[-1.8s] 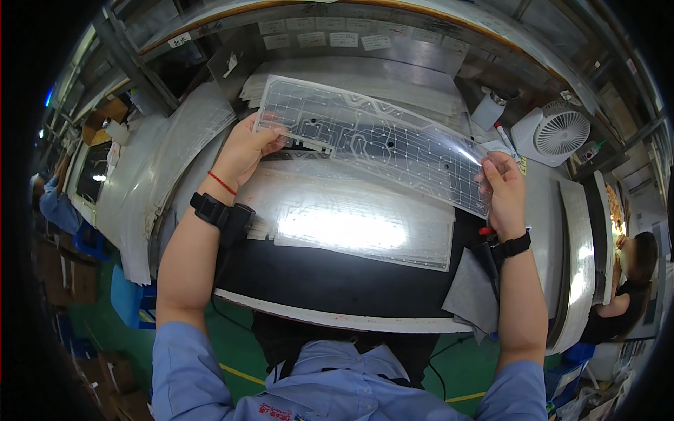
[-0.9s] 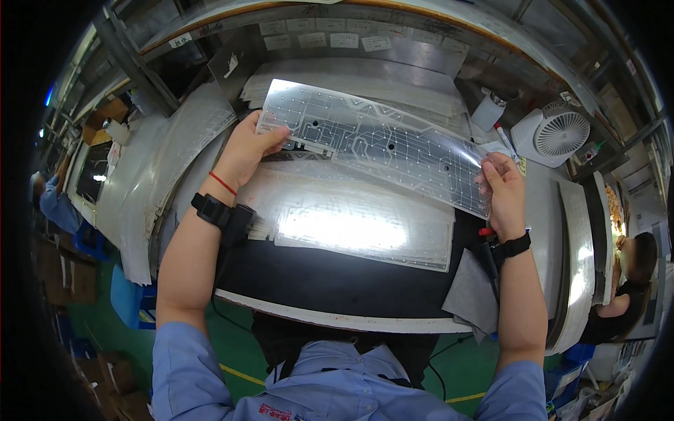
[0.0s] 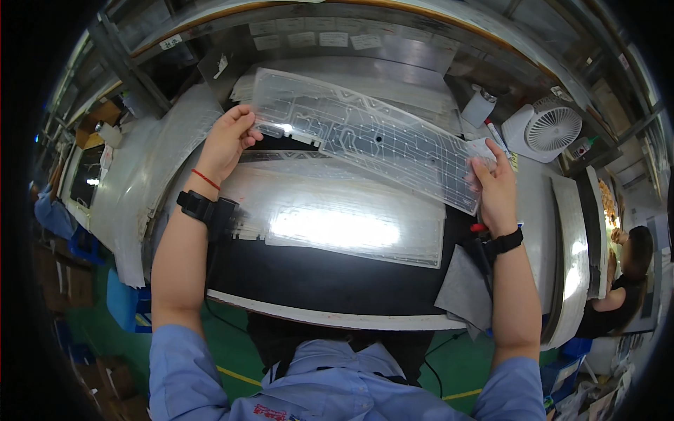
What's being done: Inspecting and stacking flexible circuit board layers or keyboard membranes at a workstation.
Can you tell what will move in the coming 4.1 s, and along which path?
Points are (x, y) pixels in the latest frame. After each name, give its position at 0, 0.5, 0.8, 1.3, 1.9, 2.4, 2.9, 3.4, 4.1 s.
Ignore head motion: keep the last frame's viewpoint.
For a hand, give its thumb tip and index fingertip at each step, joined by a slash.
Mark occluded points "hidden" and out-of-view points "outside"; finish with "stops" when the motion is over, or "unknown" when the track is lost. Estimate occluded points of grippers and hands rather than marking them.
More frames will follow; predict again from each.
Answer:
transparent keyboard membrane sheet: (364, 134) (351, 91) hidden hidden hidden hidden hidden hidden hidden
transparent keyboard membrane sheet: hidden (333, 198) (333, 198) (346, 194) (352, 183) stops
left hand: (250, 113)/(258, 110) (224, 98)/(233, 94) (225, 100)/(236, 95) (255, 118)/(261, 114) (276, 176)/(287, 144) (276, 178)/(285, 143) (276, 177)/(278, 130) stops
right hand: (478, 158)/(484, 142) (441, 193)/(451, 182) (429, 228)/(439, 198) (456, 177)/(458, 166) (462, 168)/(463, 158) stops

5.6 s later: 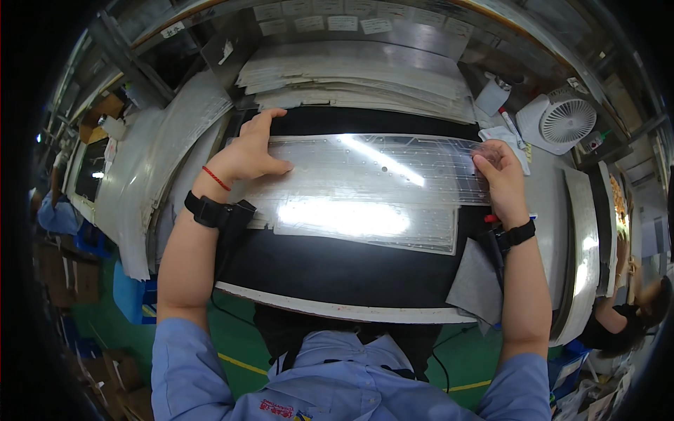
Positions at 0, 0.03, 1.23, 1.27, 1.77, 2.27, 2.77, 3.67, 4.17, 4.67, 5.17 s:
transparent keyboard membrane sheet: (365, 169) (365, 170) (365, 169) (365, 169) (370, 162) (377, 136) (356, 70) hidden hidden hidden hidden
transparent keyboard membrane sheet: hidden hidden hidden hidden hidden hidden (341, 182) (360, 179) stops
left hand: (284, 165)/(280, 113) (284, 165)/(281, 113) (288, 162)/(276, 113) (289, 162)/(276, 113) (262, 107)/(269, 117) (272, 107)/(283, 111) (232, 82)/(245, 79) (283, 146)/(280, 146) (292, 180)/(289, 167) stops

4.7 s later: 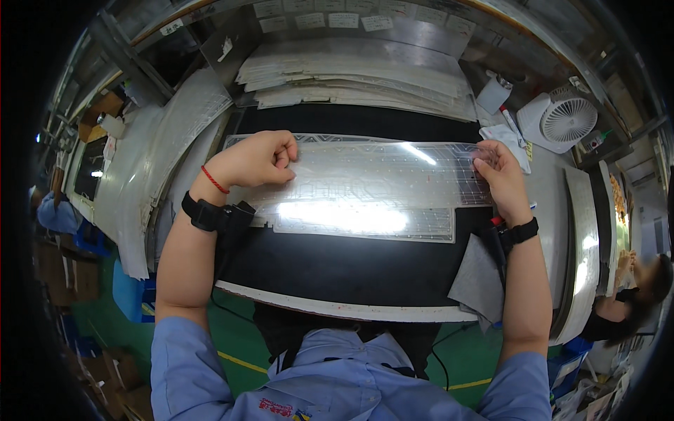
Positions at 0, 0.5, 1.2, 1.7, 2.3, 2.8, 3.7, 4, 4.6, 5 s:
left hand: (290, 178)/(289, 161) (292, 176)/(290, 160) (290, 177)/(286, 157) (291, 175)/(287, 156) (288, 177)/(285, 156) (288, 175)/(283, 154) (289, 178)/(285, 155) (289, 177)/(284, 155) (291, 176)/(285, 154) (294, 153)/(289, 150)

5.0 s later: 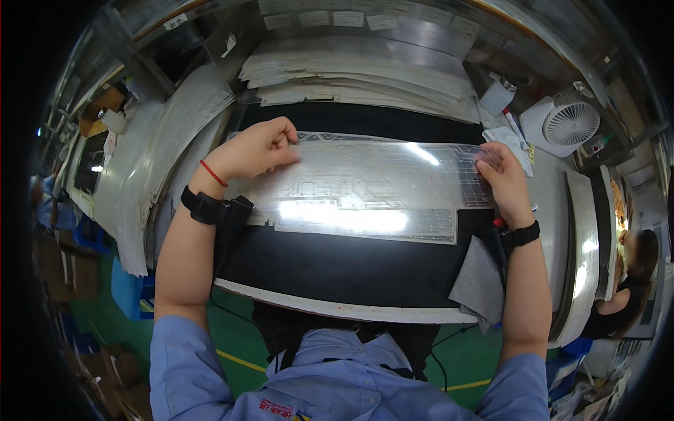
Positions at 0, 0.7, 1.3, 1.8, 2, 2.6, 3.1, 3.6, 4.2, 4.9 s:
transparent keyboard membrane sheet: (365, 175) (367, 171) (372, 170) (373, 171) (373, 172) (376, 149) (374, 120) (371, 98) (366, 128) (381, 124)
left hand: (296, 151)/(291, 148) (297, 131)/(297, 132) (296, 162)/(299, 141) (296, 166)/(299, 135) (292, 169)/(298, 135) (275, 104)/(281, 98) (258, 93)/(268, 93) (245, 85)/(256, 84) (252, 93)/(260, 96) (252, 99)/(260, 94)
right hand: (480, 163)/(479, 146) (487, 161)/(488, 145) (486, 160)/(486, 145) (487, 160)/(487, 145) (486, 159)/(486, 145) (495, 156)/(496, 141) (496, 148)/(497, 137) (503, 143)/(498, 136) (486, 155)/(494, 139) (508, 157)/(501, 148)

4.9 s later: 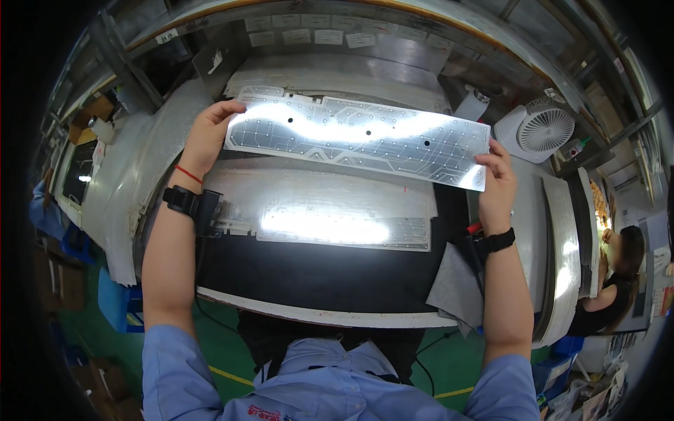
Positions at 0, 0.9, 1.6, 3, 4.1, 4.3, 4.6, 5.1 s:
transparent keyboard membrane sheet: (358, 139) (352, 119) (338, 112) (340, 83) hidden hidden hidden hidden
transparent keyboard membrane sheet: (322, 191) (322, 191) (322, 191) (335, 196) (338, 210) stops
left hand: (237, 115)/(244, 111) (237, 106)/(247, 106) (224, 104)/(232, 100) (296, 183)/(291, 165) unknown
right hand: (482, 166)/(475, 158) (475, 159)/(474, 149) (466, 158)/(459, 154) (428, 198)/(425, 171) (431, 206)/(420, 189) stops

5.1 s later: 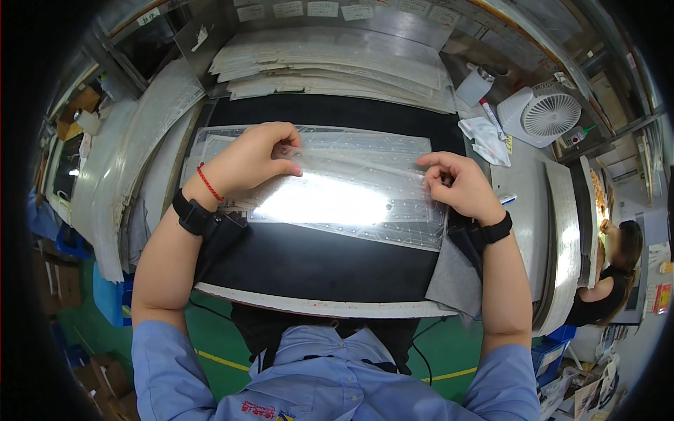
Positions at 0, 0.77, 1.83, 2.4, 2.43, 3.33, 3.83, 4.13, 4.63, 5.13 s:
right hand: (432, 186)/(421, 168) (433, 182)/(422, 166) (432, 179)/(428, 164) (432, 179)/(429, 162) (432, 179)/(430, 162) (455, 150)/(449, 139) (433, 168)/(429, 150) (431, 174)/(425, 154) (431, 177)/(426, 158) (438, 166)/(430, 154)

